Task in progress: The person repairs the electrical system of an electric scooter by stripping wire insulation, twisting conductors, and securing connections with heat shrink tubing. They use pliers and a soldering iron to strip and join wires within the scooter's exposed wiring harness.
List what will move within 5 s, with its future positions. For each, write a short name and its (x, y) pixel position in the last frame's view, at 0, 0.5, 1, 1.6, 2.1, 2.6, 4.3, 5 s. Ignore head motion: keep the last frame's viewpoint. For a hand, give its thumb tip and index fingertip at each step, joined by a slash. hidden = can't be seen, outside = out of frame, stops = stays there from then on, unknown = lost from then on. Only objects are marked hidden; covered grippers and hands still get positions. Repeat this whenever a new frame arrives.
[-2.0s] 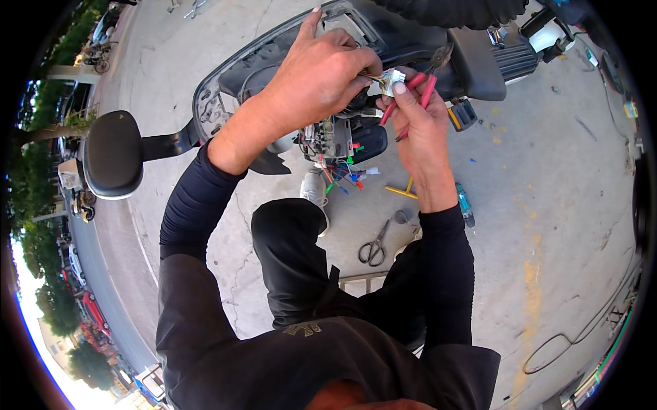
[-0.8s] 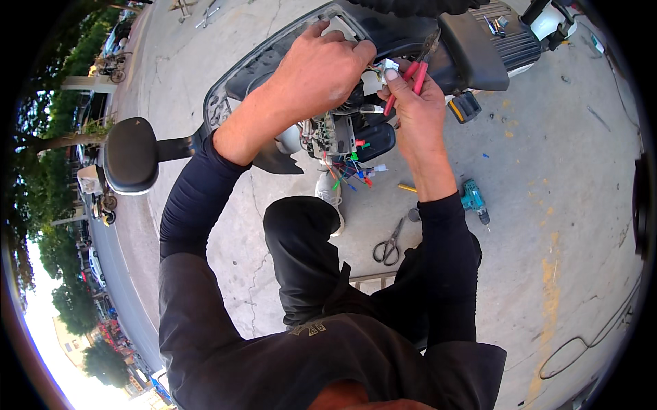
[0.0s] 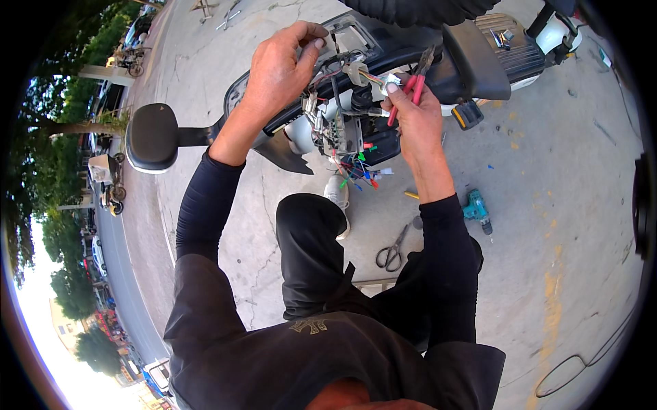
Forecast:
red-handled pliers: (418, 78) (414, 77) (413, 92) (424, 104) (389, 137) (386, 123) (417, 222) (417, 222)
large black scissors: (393, 251) (393, 251) (393, 251) (393, 251) (393, 251) (393, 251) (398, 253) (390, 178)
wire harness with white connector: (389, 84) (384, 85) (381, 98) (384, 98) (386, 100) (379, 97) (383, 97) (387, 96)
translucent plastic connector sleeve: (355, 73) (359, 83) (364, 94) (367, 87) (374, 92) (375, 92) (375, 84) (383, 86)
left hand: (329, 47)/(324, 39) (342, 70)/(340, 59) (360, 104)/(361, 99) (364, 95)/(353, 85) (367, 101)/(362, 89) (374, 105)/(368, 92) (368, 97)/(356, 89) (382, 98)/(365, 82)
right hand: (388, 83)/(392, 78) (382, 86)/(388, 79) (377, 105)/(385, 98) (408, 104)/(399, 110) (381, 153)/(383, 153) (392, 135)/(399, 135) (390, 264)/(400, 260) (419, 196)/(420, 176)

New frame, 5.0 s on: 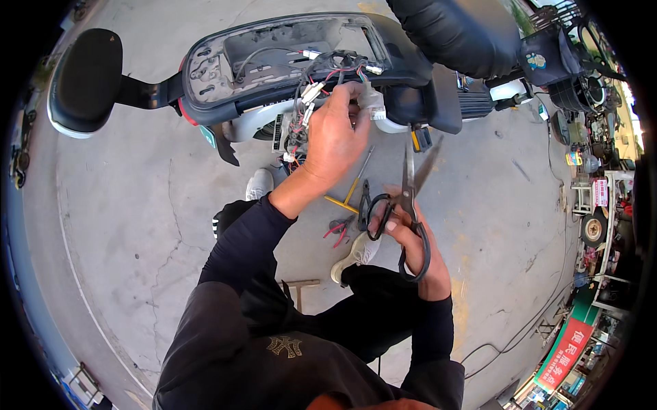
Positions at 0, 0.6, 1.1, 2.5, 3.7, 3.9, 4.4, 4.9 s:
large black scissors: (408, 203) (397, 174) (399, 172) (380, 164) (404, 164) (420, 167) (403, 133) (408, 120)
wire harness with white connector: (376, 111) (369, 102) (370, 106) (364, 101) (365, 113) (364, 106) (364, 114) (380, 105)
translucent plastic connector sleeve: (371, 99) (370, 100) (369, 103) (362, 99) (364, 98) (365, 120) (332, 179) (304, 231)
left hand: (368, 110)/(359, 90) (360, 113)/(358, 105) (359, 113)/(357, 107) (354, 119)/(358, 110) (351, 110)/(348, 106) (360, 125)/(354, 116) (325, 192)/(321, 187) (358, 88)/(368, 85)
right hand: (389, 214)/(385, 194) (384, 168)/(384, 186) (388, 170)/(386, 183) (366, 169)/(366, 162) (385, 170)/(388, 162) (405, 162)/(413, 144) (362, 122)/(392, 113) (382, 107)/(396, 100)

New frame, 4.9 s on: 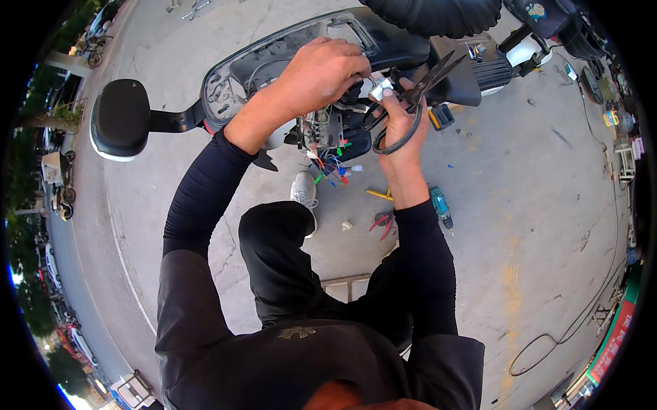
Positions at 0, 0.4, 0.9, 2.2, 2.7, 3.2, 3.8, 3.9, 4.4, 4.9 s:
large black scissors: (415, 98) (417, 95) (413, 92) (401, 97) (399, 88) (381, 143) (368, 142) (371, 140) (385, 137) (393, 132)
wire harness with white connector: (381, 89) (382, 91) (378, 92) (372, 87) (373, 77) (367, 77) (374, 74) (376, 74) (384, 69) (369, 32)
left hand: (355, 78)/(363, 74) (358, 76)/(363, 73) (354, 73)/(355, 71) (345, 70)/(344, 66) (344, 76)/(351, 72) (353, 67)/(354, 63) (348, 66)/(348, 60) (349, 65)/(350, 61) (350, 62)/(360, 57) (334, 34)/(339, 39)
right hand: (385, 91)/(398, 82) (386, 92)/(397, 79) (378, 96)/(397, 81) (363, 91)/(385, 82) (366, 83)/(388, 71) (379, 134)/(359, 143) (365, 124)/(344, 147) (366, 122)/(346, 144) (380, 119)/(364, 145) (375, 135)/(376, 138)

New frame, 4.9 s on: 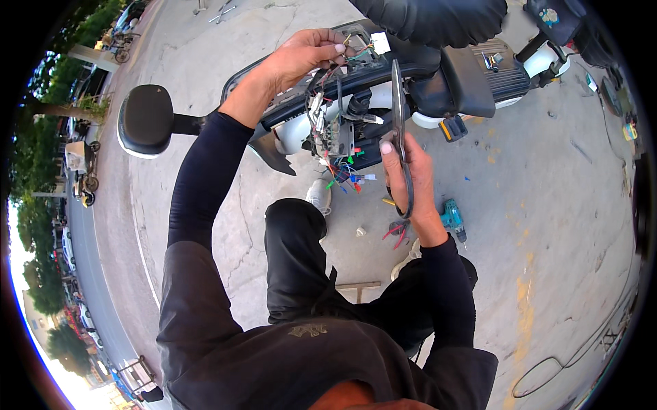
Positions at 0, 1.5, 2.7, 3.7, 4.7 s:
large black scissors: (399, 141) (384, 104) (372, 98) (366, 106) (361, 138)
wire harness with white connector: (379, 43) (381, 102) (376, 108) (366, 111) (384, 98)
left hand: (344, 45)/(350, 50) (366, 67)/(369, 66) (368, 74)/(369, 74) (365, 72)/(363, 79) (381, 63)/(384, 56)
right hand: (381, 144)/(384, 147) (404, 116)/(410, 94) (390, 114)/(397, 99) (388, 116)/(395, 102) (398, 99)/(395, 86)

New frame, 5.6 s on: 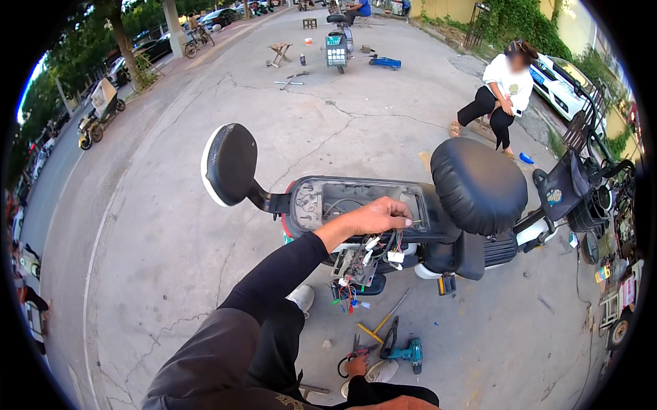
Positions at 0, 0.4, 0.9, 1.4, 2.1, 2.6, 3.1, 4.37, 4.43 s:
left hand: (411, 223)/(409, 227) (407, 225)/(404, 230) (406, 228)/(406, 229) (406, 228)/(406, 228) (405, 225)/(406, 226) (399, 227)/(399, 227) (402, 226)/(404, 227) (399, 210)/(402, 211) (388, 204)/(391, 204)
right hand: (351, 354)/(364, 352) (425, 234)/(425, 229) (413, 225)/(413, 221) (414, 219)/(412, 221) (413, 215)/(410, 219) (408, 212)/(406, 219) (414, 214)/(407, 223) (441, 266)/(433, 266) (445, 290)/(436, 287)

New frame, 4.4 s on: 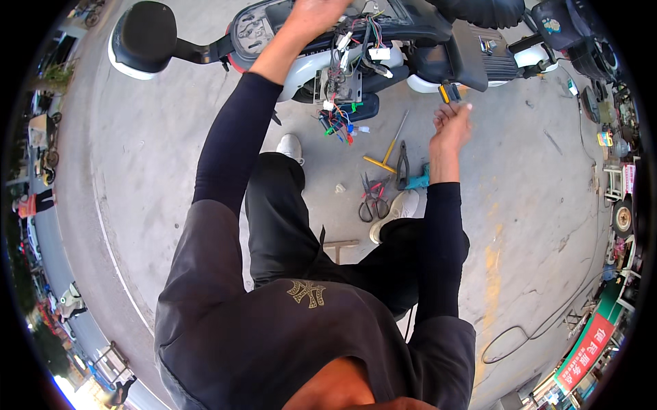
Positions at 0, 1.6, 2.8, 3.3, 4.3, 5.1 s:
large black scissors: (371, 201) (396, 194) (372, 138) (369, 139) (375, 136) (376, 154)
wire bundle with multicolored plugs: (341, 124) (367, 146) (348, 156) (351, 149) (353, 161) (341, 163)
left hand: (364, 1)/(367, 2) (351, 129)/(363, 117) (349, 116)/(356, 111) (349, 122)/(351, 118) (355, 115)/(358, 110) (360, 114)/(362, 118)
right hand: (458, 103)/(447, 100) (392, 195)/(394, 193) (376, 154)/(381, 128) (367, 158)/(376, 138) (374, 154)/(380, 136) (366, 162)/(368, 142)

